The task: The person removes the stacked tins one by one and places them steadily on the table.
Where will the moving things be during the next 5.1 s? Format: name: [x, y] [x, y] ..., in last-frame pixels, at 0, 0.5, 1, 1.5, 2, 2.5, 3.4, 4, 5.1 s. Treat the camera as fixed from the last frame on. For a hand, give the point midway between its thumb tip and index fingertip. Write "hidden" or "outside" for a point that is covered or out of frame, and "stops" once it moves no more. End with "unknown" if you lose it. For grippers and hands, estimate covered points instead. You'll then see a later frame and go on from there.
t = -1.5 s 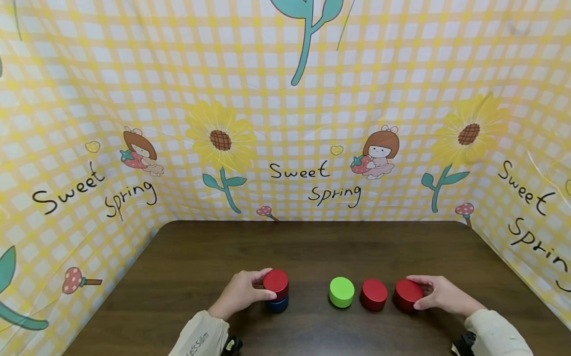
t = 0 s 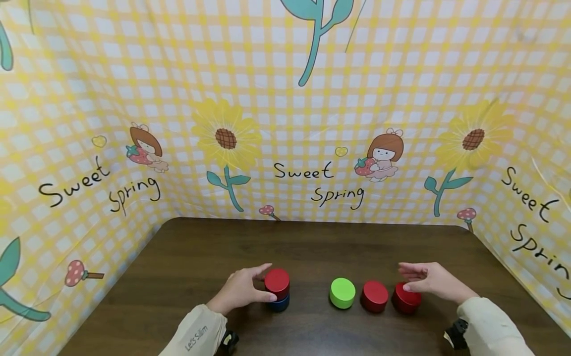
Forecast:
red round tin: [277, 284] [277, 284] [277, 284] [277, 284] [277, 284] [277, 283] [277, 284] [277, 283] [298, 277]
left hand: [266, 277] [264, 284] [264, 287] [265, 288] [268, 293] [268, 294] [269, 295] [268, 298] [270, 292]
right hand: [388, 273] [363, 272] [340, 271] [305, 263] [273, 272] [267, 276] [265, 279] [266, 279] [286, 274]

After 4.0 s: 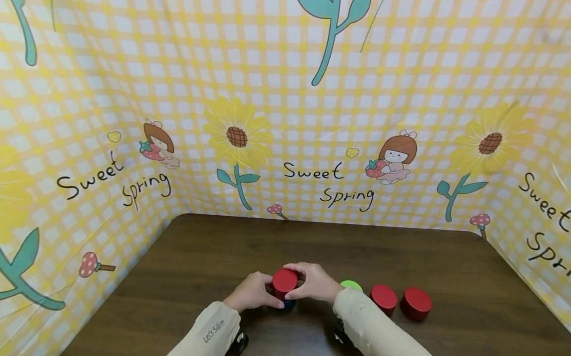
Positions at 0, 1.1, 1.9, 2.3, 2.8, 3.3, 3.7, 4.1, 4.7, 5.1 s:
red round tin: [285, 283] [305, 277] [319, 274] [327, 273] [347, 272] [368, 270] [387, 272] [412, 275] [431, 282] [442, 285]
right hand: [274, 278] [294, 274] [308, 270] [316, 269] [335, 268] [355, 266] [374, 267] [398, 271] [417, 277] [429, 280]

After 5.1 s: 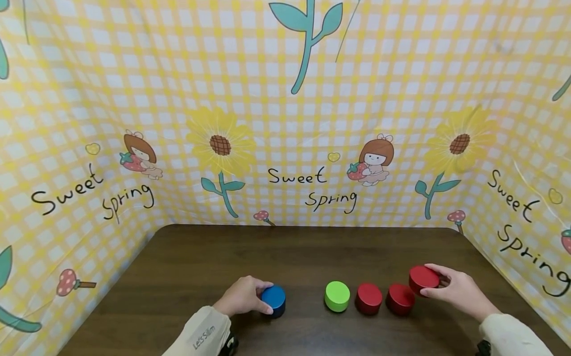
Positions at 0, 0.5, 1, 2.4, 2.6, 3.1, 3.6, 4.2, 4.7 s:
red round tin: [424, 280] [431, 282] [429, 287] [433, 294] [432, 296] [432, 298] [432, 298] [432, 298] hidden
blue round tin: [273, 301] [273, 301] [274, 301] [273, 301] [274, 301] [274, 301] [273, 301] [289, 294] hidden
left hand: [265, 296] [265, 297] [265, 297] [265, 298] [265, 298] [265, 297] [265, 297] [280, 290] unknown
right hand: [411, 276] [419, 277] [417, 282] [421, 288] [421, 290] stops

